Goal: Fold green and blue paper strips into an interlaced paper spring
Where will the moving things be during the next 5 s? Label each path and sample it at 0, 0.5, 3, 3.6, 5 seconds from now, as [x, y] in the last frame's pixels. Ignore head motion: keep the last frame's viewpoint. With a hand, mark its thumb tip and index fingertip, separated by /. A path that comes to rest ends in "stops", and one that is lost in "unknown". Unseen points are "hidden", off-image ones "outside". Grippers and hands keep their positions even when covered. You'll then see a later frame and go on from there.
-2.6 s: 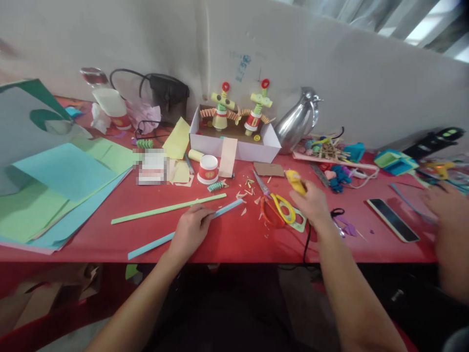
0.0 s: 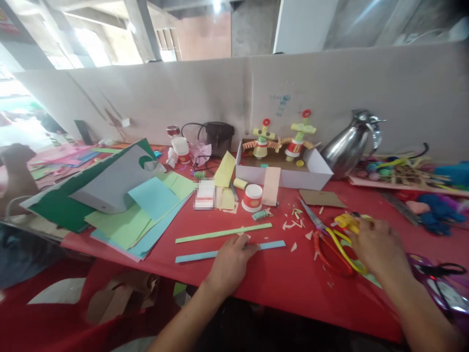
blue paper strip: [217, 254] [219, 255] [206, 254] [226, 253] [215, 253]
left hand: [245, 252]/[258, 247] [247, 256]/[258, 248] [245, 243]/[251, 244] [258, 261]/[261, 250] [253, 251]/[254, 257]
right hand: [348, 226]/[354, 220] [289, 265]/[270, 255] [277, 259]/[266, 251] [269, 265]/[265, 252] [275, 255]/[259, 257]

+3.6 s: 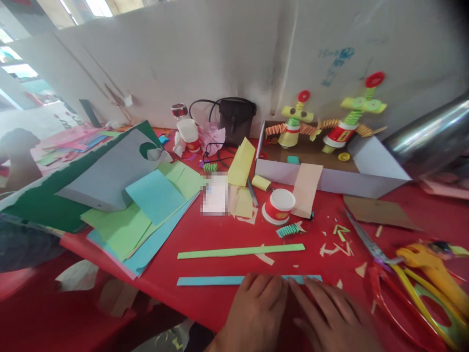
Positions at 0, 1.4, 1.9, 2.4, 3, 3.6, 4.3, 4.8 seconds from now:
blue paper strip: [240, 281] [227, 282] [247, 294] [269, 269] [187, 299] [197, 246] [250, 281] [256, 290]
left hand: [287, 304]/[291, 287] [281, 292]/[281, 300] [228, 282]/[239, 293] [164, 271]/[170, 271] [234, 295]/[232, 290] [238, 252]/[233, 247] [173, 235]/[167, 228] [225, 258]/[236, 251]
right hand: [304, 315]/[294, 287] [316, 305]/[290, 301] [329, 304]/[309, 306] [340, 310]/[329, 297] [297, 313]/[291, 319] [316, 280]/[313, 251] [311, 297]/[319, 318] [308, 295]/[309, 306]

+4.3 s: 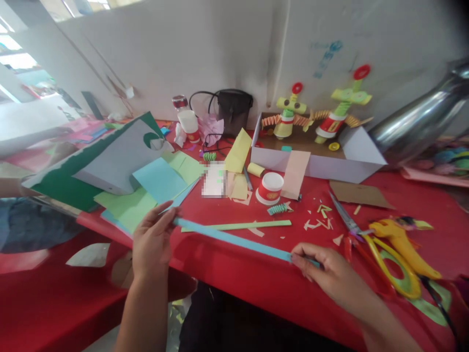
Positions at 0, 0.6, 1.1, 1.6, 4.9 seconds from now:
blue paper strip: [240, 242] [246, 251] [242, 254] [257, 259] [269, 246]
left hand: [176, 207]/[171, 203] [221, 227]/[230, 221] [231, 247]/[238, 258] [268, 250]/[271, 240] [215, 201]/[212, 192]
right hand: [289, 253]/[295, 269] [287, 253]/[289, 262] [305, 243]/[310, 257] [341, 253]/[335, 245] unknown

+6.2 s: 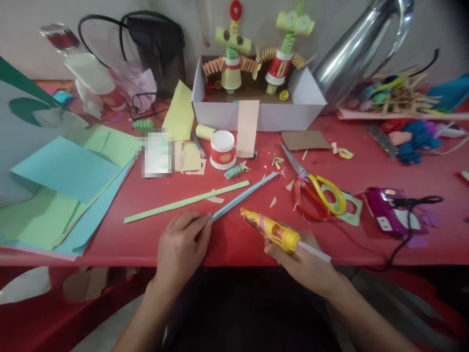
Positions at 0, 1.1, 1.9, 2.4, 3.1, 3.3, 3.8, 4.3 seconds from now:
yellow glue gun: [274, 231] [254, 228] [267, 215] [271, 213] [329, 166] [331, 171] stops
left hand: [209, 223]/[212, 218] [209, 224]/[212, 219] [209, 224]/[212, 217] [209, 225]/[212, 217] [186, 235]/[206, 220] [190, 235]/[208, 220] [192, 237]/[212, 219] [181, 243]/[201, 226]
right hand: [263, 243]/[268, 247] [244, 236]/[251, 243] [256, 225]/[262, 231] [252, 228]/[257, 232] [325, 172]/[333, 160] [262, 211]/[246, 202] [244, 222]/[233, 212] [246, 223]/[243, 211]

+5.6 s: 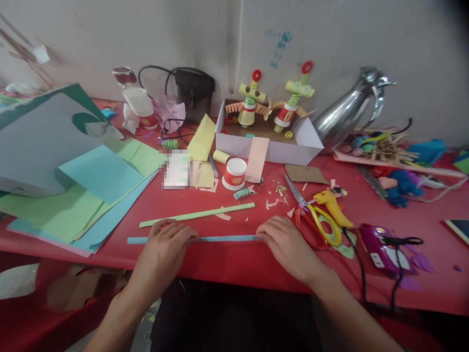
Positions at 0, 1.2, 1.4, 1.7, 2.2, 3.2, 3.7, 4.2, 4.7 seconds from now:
blue paper strip: [207, 239] [205, 228] stops
green paper strip: [198, 214] [202, 219] [201, 222] [202, 225] [204, 227] [201, 226] [200, 225] [204, 228] [205, 227]
left hand: [190, 234]/[197, 241] [180, 218]/[188, 218] [181, 219]/[187, 223] [190, 224]/[196, 227] [189, 228]/[200, 228] [187, 232]/[198, 225] [187, 231]/[199, 226] stops
right hand: [260, 231]/[260, 239] [251, 218]/[246, 217] [253, 217]/[250, 223] [250, 219]/[247, 222] [250, 219]/[258, 202] [276, 231]/[270, 214] [275, 232]/[269, 211] [259, 234]/[250, 213] [274, 210]/[274, 200]

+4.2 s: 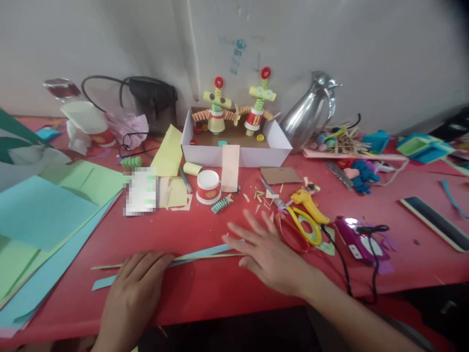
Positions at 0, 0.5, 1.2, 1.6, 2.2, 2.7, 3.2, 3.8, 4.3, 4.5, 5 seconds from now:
blue paper strip: [178, 260] [178, 260] [178, 260] [178, 260] [178, 260] [178, 260] [173, 259] [171, 248] [173, 246] [171, 243] [166, 242]
green paper strip: [178, 260] [179, 257] [173, 240] [181, 247] [158, 180] [122, 176] outside outside [14, 114] outside [41, 120]
left hand: [157, 269]/[172, 259] [159, 265]/[174, 255] [155, 251]/[170, 243] [159, 254]/[179, 246] [170, 243]/[180, 232] [195, 191]/[197, 198] [97, 178]/[95, 185] [104, 173]/[110, 191] [121, 174]/[124, 187] [101, 178]/[111, 192] [110, 176]/[121, 187]
right hand: [240, 255]/[228, 232] [253, 223]/[252, 211] [260, 236]/[257, 220] [236, 232]/[234, 240] [235, 218]/[236, 227] [228, 211]/[228, 221] [230, 244]/[229, 249] [226, 231]/[222, 238] stops

